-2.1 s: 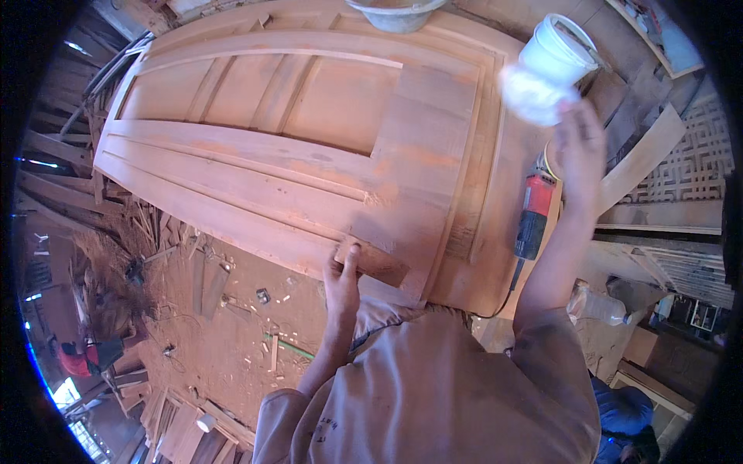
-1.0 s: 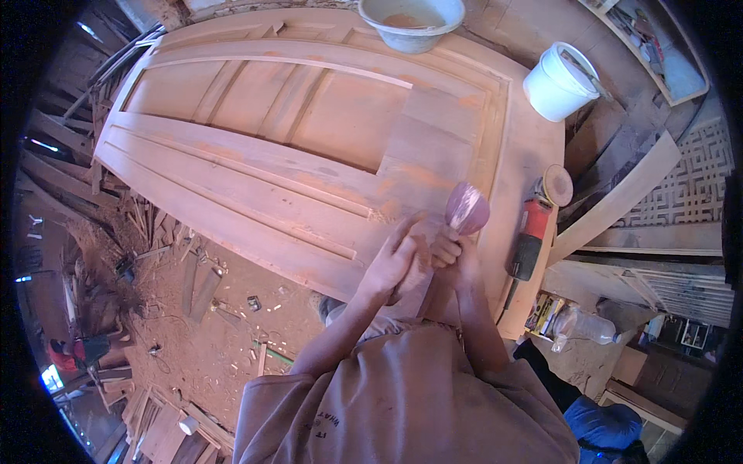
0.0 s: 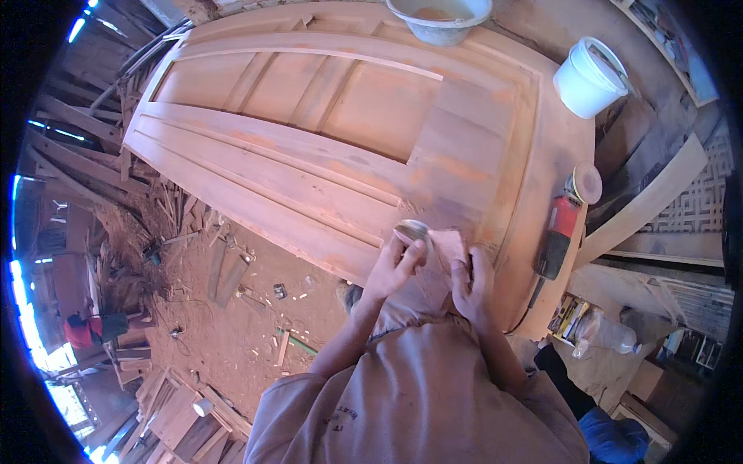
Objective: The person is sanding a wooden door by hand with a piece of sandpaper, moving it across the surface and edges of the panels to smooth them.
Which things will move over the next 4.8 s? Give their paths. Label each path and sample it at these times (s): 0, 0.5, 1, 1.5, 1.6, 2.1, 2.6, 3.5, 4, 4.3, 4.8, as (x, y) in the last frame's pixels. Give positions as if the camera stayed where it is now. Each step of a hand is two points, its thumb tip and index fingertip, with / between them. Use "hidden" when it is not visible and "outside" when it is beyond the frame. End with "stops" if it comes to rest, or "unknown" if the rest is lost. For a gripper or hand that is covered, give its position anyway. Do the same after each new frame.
purple round sandpaper sheet: (411, 233) (436, 247) (496, 210) (505, 158) (515, 130) (529, 95) (529, 90) (522, 107) (513, 115) (526, 90) (523, 98)
small wooden sanding block: (449, 251) (440, 254) (494, 218) hidden hidden hidden hidden hidden hidden hidden hidden
left hand: (419, 241)/(421, 240) (426, 248)/(433, 250) (380, 200)/(391, 215) (297, 190)/(283, 168) stops
right hand: (452, 263)/(460, 250) (452, 265)/(454, 243) (491, 214)/(504, 210) (498, 160)/(508, 160) (510, 137)/(516, 135) (521, 102)/(525, 103) (519, 105)/(522, 102) (517, 118)/(516, 114) (512, 121)/(513, 119) (520, 101)/(521, 100) (519, 104)/(520, 102)

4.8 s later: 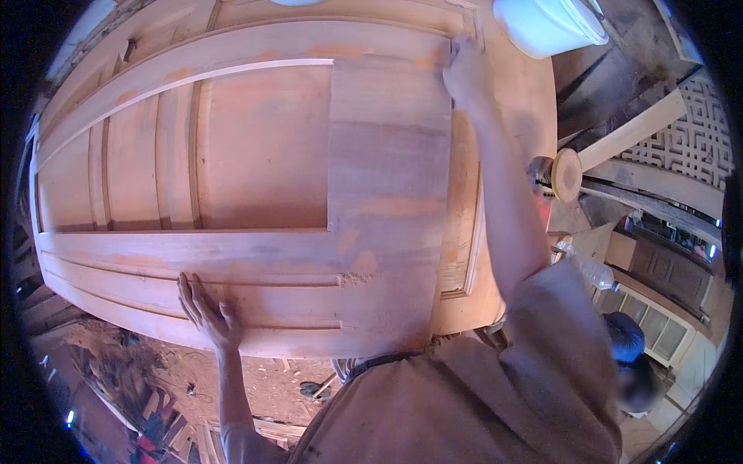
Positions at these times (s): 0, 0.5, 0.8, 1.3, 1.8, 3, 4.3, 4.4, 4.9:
purple round sandpaper sheet: (453, 50) (441, 94) (460, 25) (455, 52) (444, 132) (447, 131) (460, 35) (457, 40) (457, 128)
right hand: (448, 60)/(448, 55) (443, 99)/(442, 97) (448, 46)/(448, 42) (448, 63)/(448, 61) (446, 118)/(446, 108) (449, 130)/(446, 125) (451, 40)/(456, 38) (450, 47)/(453, 47) (455, 145)/(455, 137)

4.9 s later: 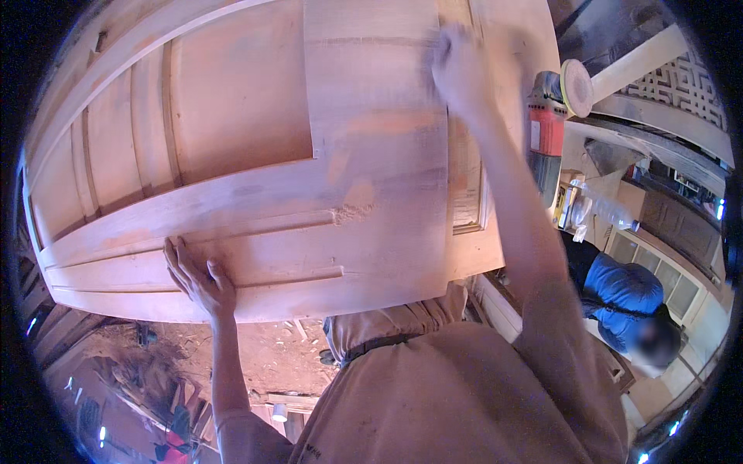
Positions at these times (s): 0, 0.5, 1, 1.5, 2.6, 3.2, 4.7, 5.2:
purple round sandpaper sheet: (443, 45) (448, 154) (451, 259) (442, 48) (425, 7) (427, 4) (427, 17) (446, 245)
right hand: (444, 62)/(442, 55) (446, 161)/(445, 149) (448, 268)/(455, 254) (440, 54)/(438, 48) outside outside (427, 17)/(425, 15) (439, 256)/(453, 249)

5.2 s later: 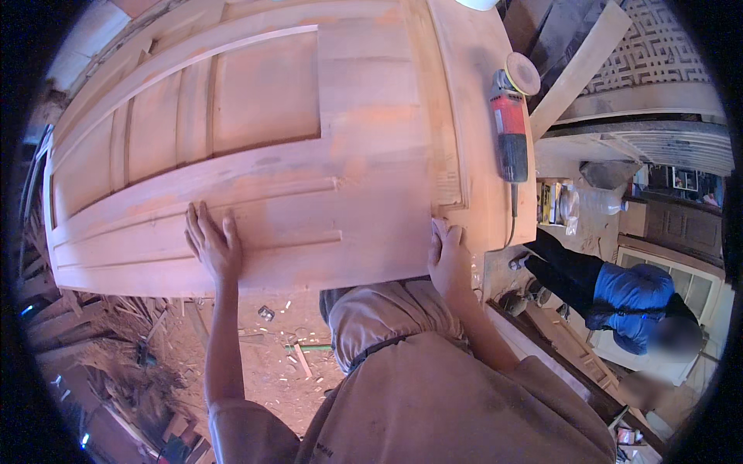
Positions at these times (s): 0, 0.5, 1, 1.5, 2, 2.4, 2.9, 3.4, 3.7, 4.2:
purple round sandpaper sheet: (440, 229) (492, 261) (495, 182) (437, 125) (458, 137) (449, 151) (442, 158) (446, 164) (428, 167) (438, 165)
small wooden sanding block: hidden (482, 276) (494, 190) (439, 135) (456, 159) (448, 166) (445, 175) (453, 180) (457, 174) (447, 175)
left hand: (227, 217)/(200, 203) (231, 203)/(202, 191) (231, 209)/(205, 200) (229, 212)/(204, 202) (456, 155)/(440, 143) (454, 174)/(437, 155) (457, 169)/(433, 159) (453, 167)/(439, 154) (425, 163)/(421, 157) (430, 166)/(426, 159)
right hand: (434, 240)/(447, 232) (491, 261)/(500, 246) (501, 175)/(512, 161) (436, 143)/(446, 133) (465, 155)/(445, 155) (458, 171)/(439, 172) (450, 180)/(448, 168) (453, 186)/(456, 169) (465, 182)/(458, 173) (448, 200)/(462, 173)

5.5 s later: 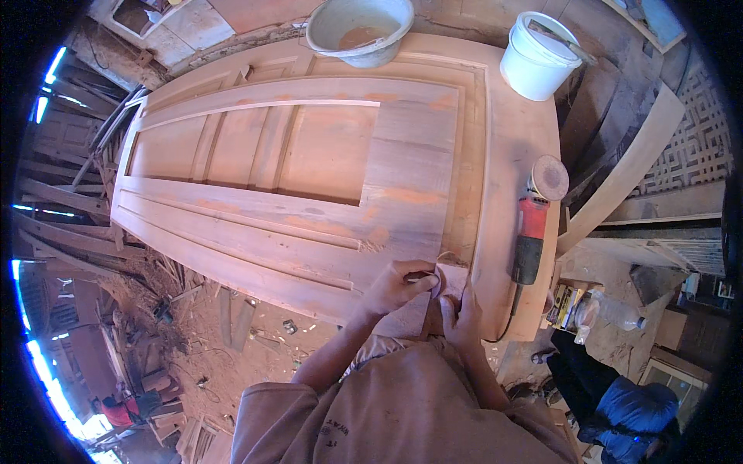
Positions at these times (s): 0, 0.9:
purple round sandpaper sheet: (448, 280) (412, 198)
small wooden sanding block: (450, 285) (420, 199)
left hand: (435, 280)/(435, 283) (398, 215)/(401, 206)
right hand: (442, 298)/(461, 275) (417, 212)/(419, 189)

